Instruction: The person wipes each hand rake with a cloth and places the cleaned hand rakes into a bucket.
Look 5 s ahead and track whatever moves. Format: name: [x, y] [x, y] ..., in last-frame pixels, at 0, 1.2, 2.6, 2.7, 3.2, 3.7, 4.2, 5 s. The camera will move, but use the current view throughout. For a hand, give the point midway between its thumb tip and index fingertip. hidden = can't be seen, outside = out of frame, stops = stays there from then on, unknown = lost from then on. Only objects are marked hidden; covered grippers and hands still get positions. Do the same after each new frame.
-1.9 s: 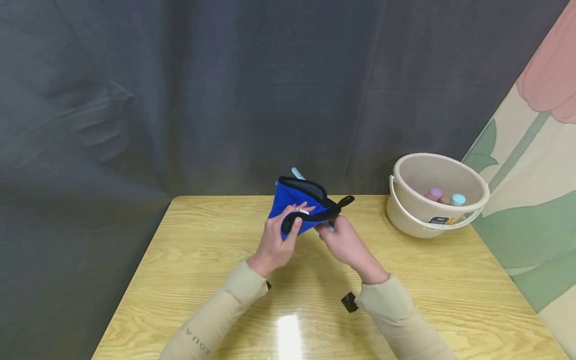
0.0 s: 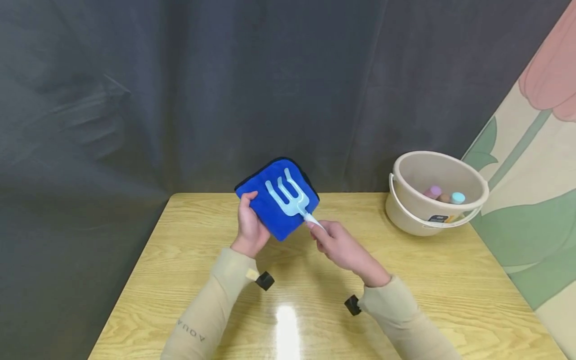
blue cloth with black trim: [276, 200] [288, 206] [266, 196] [264, 195] [272, 195] [288, 205] [287, 206] [260, 194]
light blue hand rake: [301, 210] [297, 208] [294, 221] [293, 221] [292, 214] [293, 203] [293, 206] [290, 221]
left hand: [270, 187] [285, 199] [261, 187] [259, 185] [269, 191] [286, 201] [286, 200] [257, 180]
right hand: [318, 234] [313, 233] [310, 245] [309, 246] [306, 240] [308, 228] [309, 232] [308, 247]

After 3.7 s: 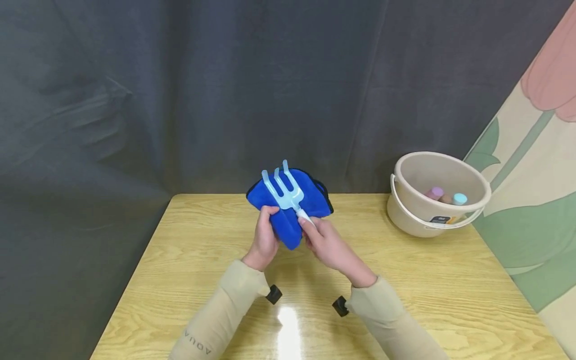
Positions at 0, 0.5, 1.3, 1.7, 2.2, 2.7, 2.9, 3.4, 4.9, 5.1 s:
blue cloth with black trim: [289, 206] [288, 207] [261, 195] [269, 194] [276, 202] [293, 207] [290, 207] [268, 195] [294, 202] [295, 204]
light blue hand rake: [294, 204] [295, 207] [291, 222] [291, 220] [291, 218] [296, 208] [297, 210] [295, 221] [301, 207] [300, 207]
left hand: [288, 202] [287, 200] [258, 181] [271, 192] [266, 187] [284, 195] [281, 191] [266, 182] [295, 206] [295, 210]
right hand: [309, 229] [310, 233] [309, 248] [308, 247] [306, 245] [312, 234] [312, 236] [313, 247] [312, 233] [312, 232]

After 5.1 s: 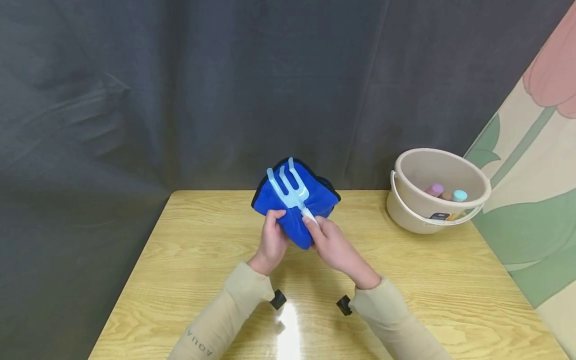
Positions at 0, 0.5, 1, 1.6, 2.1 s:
blue cloth with black trim: [295, 201] [280, 198] [268, 198] [260, 192] [261, 197]
light blue hand rake: [300, 204] [296, 213] [296, 221] [327, 212] [378, 182]
left hand: [296, 207] [281, 196] [267, 191] [253, 183] [256, 188]
right hand: [312, 229] [312, 239] [319, 248] [344, 236] [392, 205]

